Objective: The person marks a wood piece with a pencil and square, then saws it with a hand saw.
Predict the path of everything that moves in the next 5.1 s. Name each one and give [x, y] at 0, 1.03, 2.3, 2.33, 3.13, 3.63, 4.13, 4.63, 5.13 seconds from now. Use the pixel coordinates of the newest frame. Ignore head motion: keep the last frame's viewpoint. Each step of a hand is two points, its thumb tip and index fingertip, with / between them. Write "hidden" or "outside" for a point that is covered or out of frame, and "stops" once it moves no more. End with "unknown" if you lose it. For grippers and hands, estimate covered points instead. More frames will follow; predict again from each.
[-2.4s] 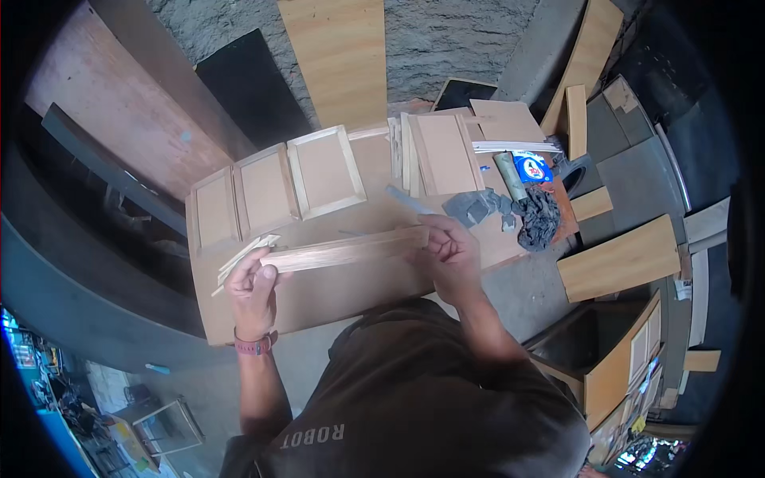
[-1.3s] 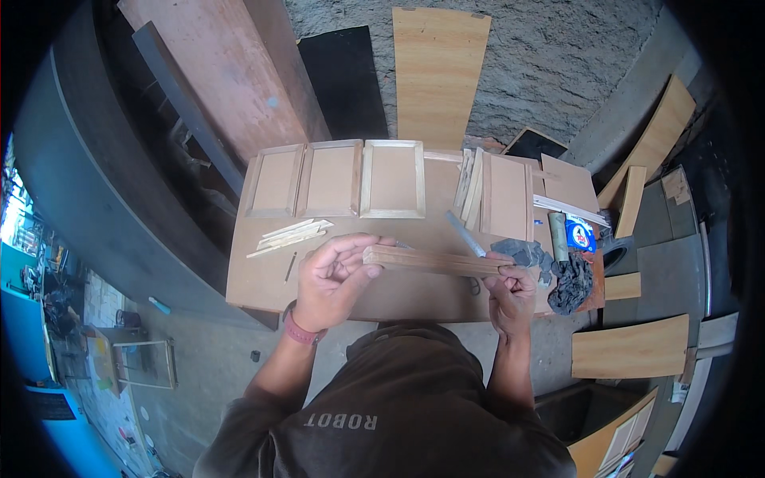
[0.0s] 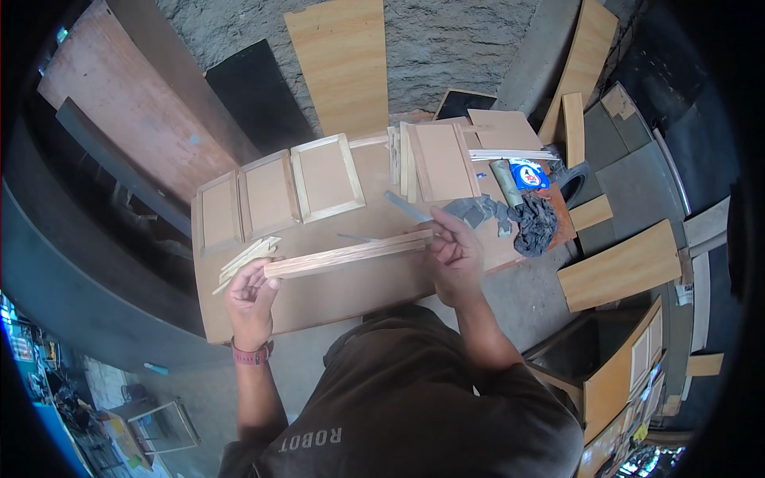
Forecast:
bundle of wooden strips: [349, 253] [332, 258] [336, 258] [337, 259] [353, 291] [353, 292] [350, 294] [352, 293] [354, 289]
left hand: [274, 281]/[267, 260] [259, 280]/[254, 260] [293, 274]/[294, 267] [295, 275]/[295, 268] [367, 292]/[366, 276] [364, 295]/[366, 281] [365, 292]/[367, 281] [367, 288]/[369, 277] [331, 308]/[314, 288]
right hand: [417, 255]/[429, 206] [394, 268]/[406, 223] [377, 251]/[381, 225] [375, 252]/[379, 226] [374, 283]/[379, 275] [383, 285]/[383, 268] [380, 285]/[373, 277] [384, 284]/[376, 274] [391, 281]/[382, 271]

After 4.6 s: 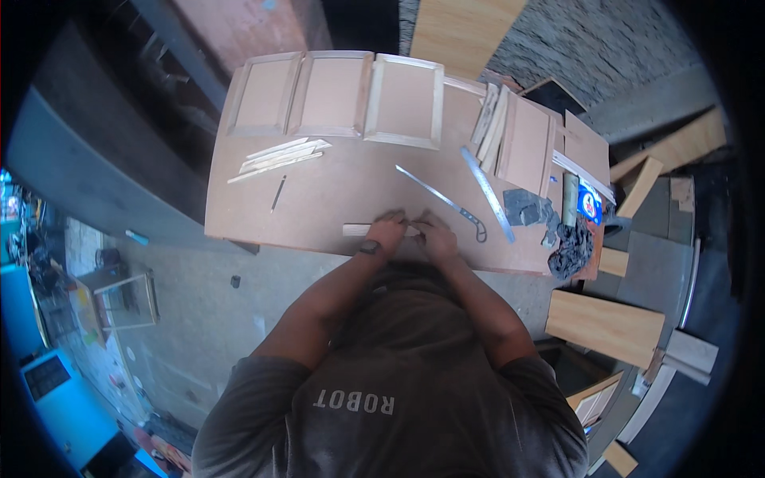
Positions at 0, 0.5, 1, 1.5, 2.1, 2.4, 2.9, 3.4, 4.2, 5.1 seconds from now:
bundle of wooden strips: [381, 231] [387, 229] [384, 228] [367, 230] [364, 232] [366, 233] [364, 222] [379, 227] [391, 225] [374, 228]
left hand: [400, 232]/[405, 221] [355, 239]/[346, 211] [358, 235]/[359, 222] [359, 242]/[358, 224] [353, 251]/[346, 221] [355, 251]/[344, 221] [342, 227]/[339, 205] [350, 213]/[355, 204] [362, 203]/[367, 201] [365, 235]/[365, 222]
right hand: [418, 237]/[415, 223] [427, 236]/[423, 223] [420, 237]/[415, 214] [390, 236]/[385, 220] [373, 251]/[372, 227] [373, 250]/[372, 225] [384, 244]/[377, 213] [401, 255]/[398, 238] [409, 248]/[402, 235] [398, 237]/[388, 219]

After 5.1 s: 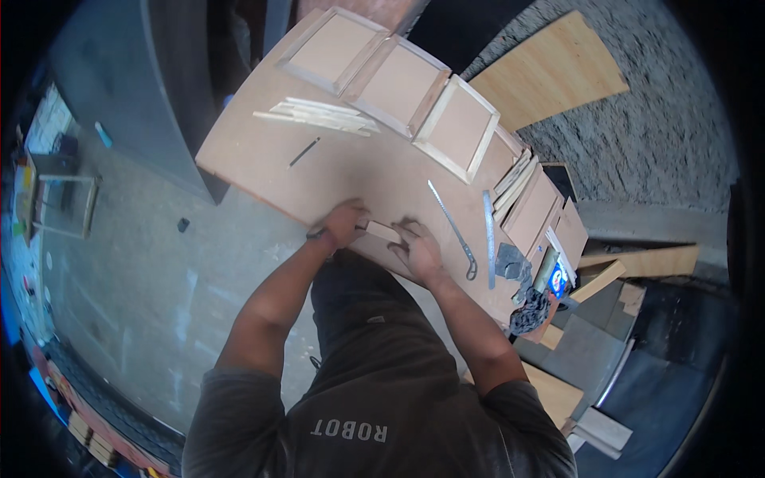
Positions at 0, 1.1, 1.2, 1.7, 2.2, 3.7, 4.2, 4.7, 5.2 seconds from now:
bundle of wooden strips: [378, 229] [375, 228] [374, 228] [374, 230] [399, 240] stops
left hand: [364, 233]/[370, 220] [371, 232]/[376, 223] [370, 232]/[376, 223] [367, 233]/[373, 223] [358, 233]/[367, 220] [346, 232]/[355, 212] stops
right hand: [399, 248]/[397, 227] [393, 240]/[388, 224] [392, 241]/[387, 224] [389, 240]/[386, 225] [418, 259]/[431, 236] [419, 259]/[424, 244] stops

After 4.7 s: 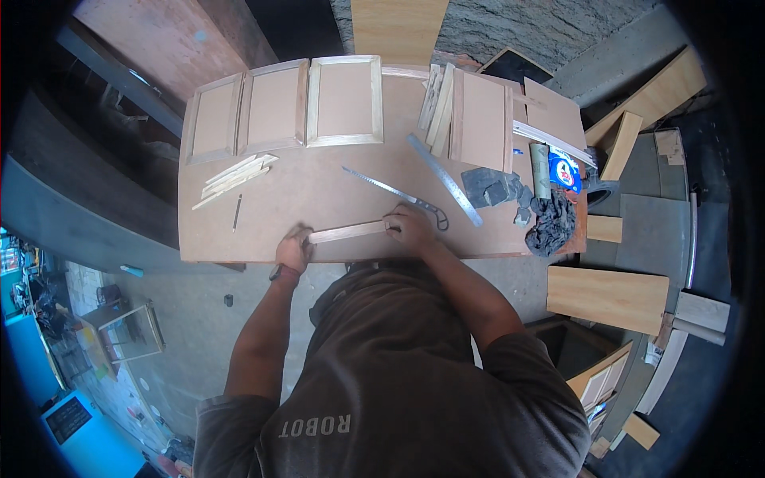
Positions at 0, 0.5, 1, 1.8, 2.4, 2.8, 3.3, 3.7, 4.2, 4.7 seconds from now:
black pencil: [237, 212] [237, 212] [237, 212] [237, 212] [237, 212] [237, 212] [237, 212] [240, 208] [358, 225] [390, 219]
left hand: [311, 246]/[310, 230] [310, 246]/[310, 231] [310, 246]/[310, 231] [311, 245]/[311, 230] [312, 248]/[307, 223] [297, 251]/[283, 232] [268, 228]/[251, 221] [244, 220]/[239, 222] [351, 227]/[349, 223] [343, 231]/[339, 212]
right hand: [388, 232]/[386, 219] [387, 233]/[385, 218] [387, 233]/[385, 219] [386, 233]/[385, 219] [405, 233]/[414, 212] [467, 215]/[474, 211] [436, 212]/[443, 203] [468, 228]/[476, 223] [372, 223]/[369, 220] [390, 218]/[393, 213]

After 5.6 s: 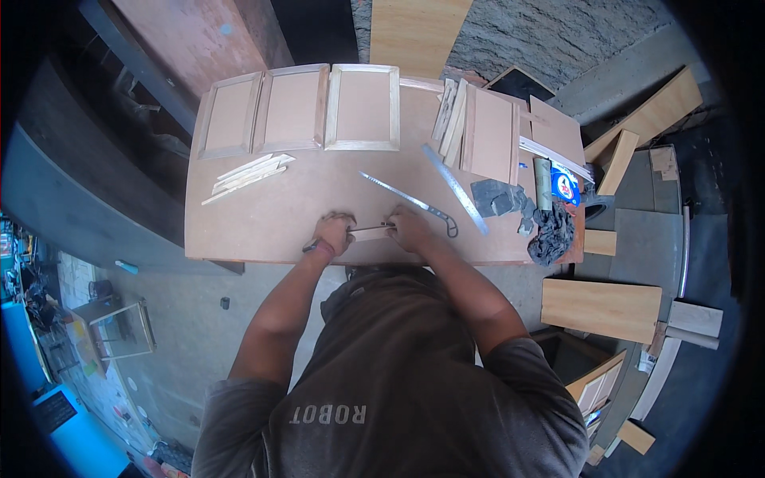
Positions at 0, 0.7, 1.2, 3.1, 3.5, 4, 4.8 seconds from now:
bundle of wooden strips: [368, 234] [369, 236] [373, 239] [338, 254] [357, 272] [362, 276] [322, 300]
black pencil: [385, 225] [386, 228] [390, 242] [358, 328] [432, 333] [416, 363] [431, 408]
left hand: [350, 238]/[352, 226] [350, 242]/[351, 231] [354, 244]/[353, 235] [344, 265]/[346, 238] [343, 298]/[352, 279] [359, 303]/[365, 267] [355, 330]/[413, 296]
right hand: [387, 232]/[388, 221] [389, 235]/[391, 223] [392, 243]/[390, 232] [386, 265]/[376, 250] [394, 290]/[405, 232] [380, 292]/[384, 264] [398, 317]/[409, 291]

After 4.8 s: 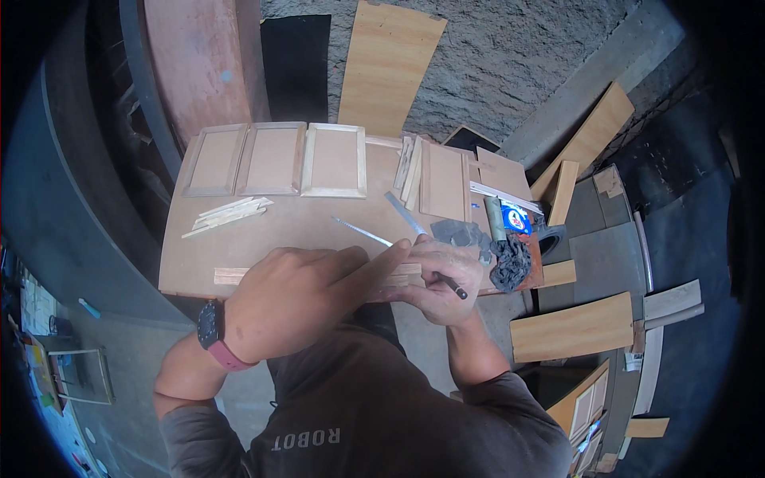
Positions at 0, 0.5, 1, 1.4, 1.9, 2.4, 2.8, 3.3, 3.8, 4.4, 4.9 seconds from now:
bundle of wooden strips: [319, 276] [331, 274] [313, 266] [290, 263] [285, 267] [293, 269] stops
black pencil: [448, 283] [456, 287] [452, 264] [468, 255] [457, 280] [451, 282] [451, 279] [445, 275] [450, 278] [455, 283] [451, 275]
left hand: [352, 298]/[405, 238] [363, 300]/[416, 244] [342, 283]/[394, 235] [326, 271]/[373, 232] [323, 274]/[365, 238] [327, 277]/[373, 237] [330, 273]/[376, 234] [325, 273]/[369, 233] [332, 274]/[377, 235] stops
right hand: [388, 293]/[397, 257] [398, 294]/[406, 267] [407, 278]/[410, 240] [482, 248]/[452, 252] [407, 265]/[426, 264] [405, 266]/[422, 270] [407, 264]/[423, 269] [401, 263]/[415, 266] [406, 264]/[423, 270] [410, 270]/[425, 276] [407, 263]/[423, 266]

